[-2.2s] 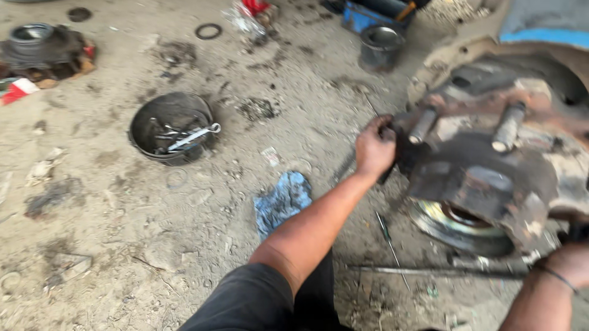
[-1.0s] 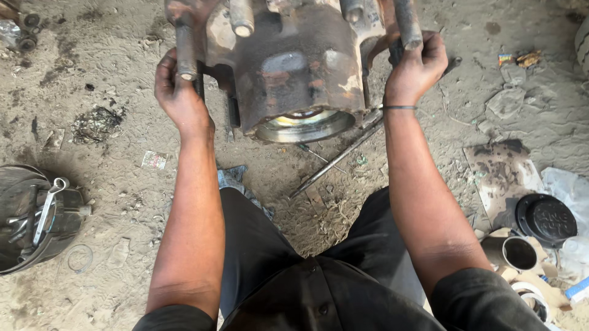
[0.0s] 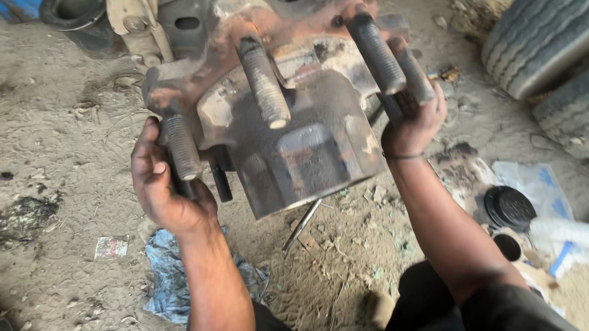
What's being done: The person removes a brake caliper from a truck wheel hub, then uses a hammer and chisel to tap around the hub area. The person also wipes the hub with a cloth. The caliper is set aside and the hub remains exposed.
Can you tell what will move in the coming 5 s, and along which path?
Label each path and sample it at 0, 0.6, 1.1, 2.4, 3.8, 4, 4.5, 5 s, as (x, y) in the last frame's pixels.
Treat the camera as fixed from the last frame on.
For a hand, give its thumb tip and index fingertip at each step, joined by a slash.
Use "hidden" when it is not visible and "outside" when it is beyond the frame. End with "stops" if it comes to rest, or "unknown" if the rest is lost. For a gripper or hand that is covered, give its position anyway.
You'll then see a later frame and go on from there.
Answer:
rusty wheel hub with studs: (290, 115) (298, 108) (295, 108) (297, 120) (292, 136) (287, 121) (285, 136) (282, 130)
left hand: (157, 162)/(151, 126) (173, 146)/(172, 134) (194, 146)/(176, 122) (191, 177)/(185, 158) (161, 190)/(159, 176) (149, 196)/(140, 182) (146, 206)/(124, 187) (137, 199)/(127, 185)
right hand: (433, 85)/(423, 73) (411, 77)/(407, 88) (399, 91)/(401, 93) (417, 93)/(417, 109) (401, 93)/(400, 105) (394, 102)/(394, 114) (386, 109)/(385, 129) (388, 99)/(379, 114)

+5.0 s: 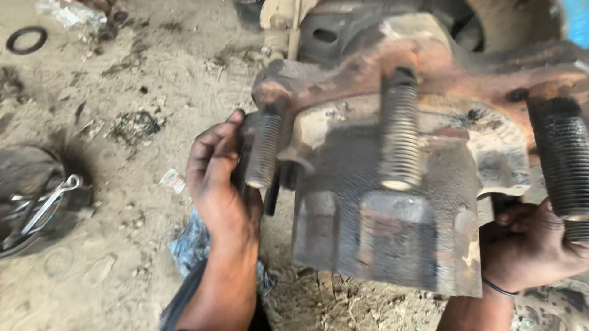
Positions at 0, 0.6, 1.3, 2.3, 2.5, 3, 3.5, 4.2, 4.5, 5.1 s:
rusty wheel hub with studs: (396, 165) (385, 160) (384, 167) (378, 166) (380, 163) (385, 154) (375, 159) (384, 158) (391, 176) (381, 172)
left hand: (231, 147)/(230, 131) (219, 141)/(217, 118) (226, 156)/(220, 131) (214, 132)/(213, 120) (215, 125)/(217, 115) (226, 131)/(226, 112) (193, 139)/(207, 125) (206, 121)/(221, 118) (213, 151)/(228, 146) (200, 145)/(211, 138)
right hand: (555, 209)/(526, 216) (538, 210)/(511, 220) (533, 203)/(506, 222) (581, 219)/(542, 229) (586, 231)/(545, 236) (576, 231)/(559, 234) (577, 234)/(557, 231) outside/(569, 265) outside/(582, 201) outside/(580, 239)

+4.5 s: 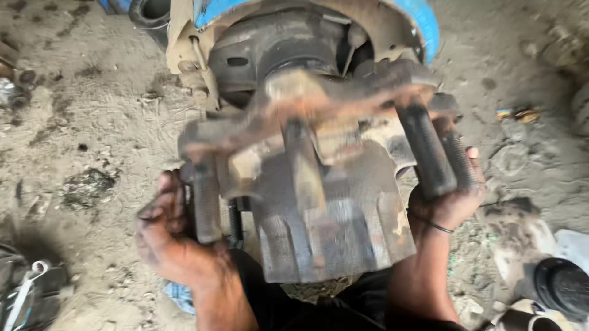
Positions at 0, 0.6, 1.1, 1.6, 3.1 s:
rusty wheel hub with studs: (318, 175) (308, 175) (313, 175) (311, 177) (296, 152)
left hand: (151, 214)/(165, 203) (137, 212)/(145, 201) (150, 220)/(159, 208) (166, 196)/(154, 182) (135, 183)/(131, 183)
right hand: (481, 151)/(457, 139) (486, 162)/(461, 170) (484, 160)/(459, 166) (474, 141)/(437, 120) (454, 137)/(446, 138)

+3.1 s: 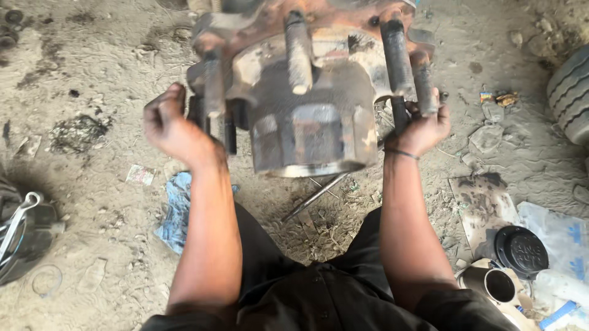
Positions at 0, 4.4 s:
rusty wheel hub with studs: (310, 92) (364, 119)
left hand: (173, 105)/(172, 103) (335, 71)/(356, 13)
right hand: (439, 93)/(433, 95) (331, 155)/(330, 155)

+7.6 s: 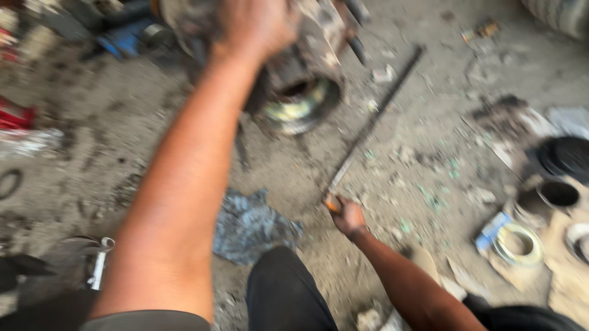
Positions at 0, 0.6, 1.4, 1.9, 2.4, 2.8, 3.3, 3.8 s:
rusty wheel hub with studs: (294, 64) (277, 65) (280, 62) (270, 46) (277, 54) (282, 60) (288, 57) (285, 53)
hammer with orange head: (331, 204) (329, 193) (326, 193) (321, 196) (332, 207) (335, 198) (337, 191) (332, 184)
left hand: (290, 10)/(277, 4) (274, 23)/(269, 3) (274, 21)/outside outside unknown
right hand: (331, 212)/(336, 196) (326, 199)/(328, 181) (318, 191)/(322, 177) (323, 206)/(329, 194) (322, 217)/(328, 210) (321, 197)/(329, 196) (318, 187)/(330, 187) (319, 189)/(326, 190)

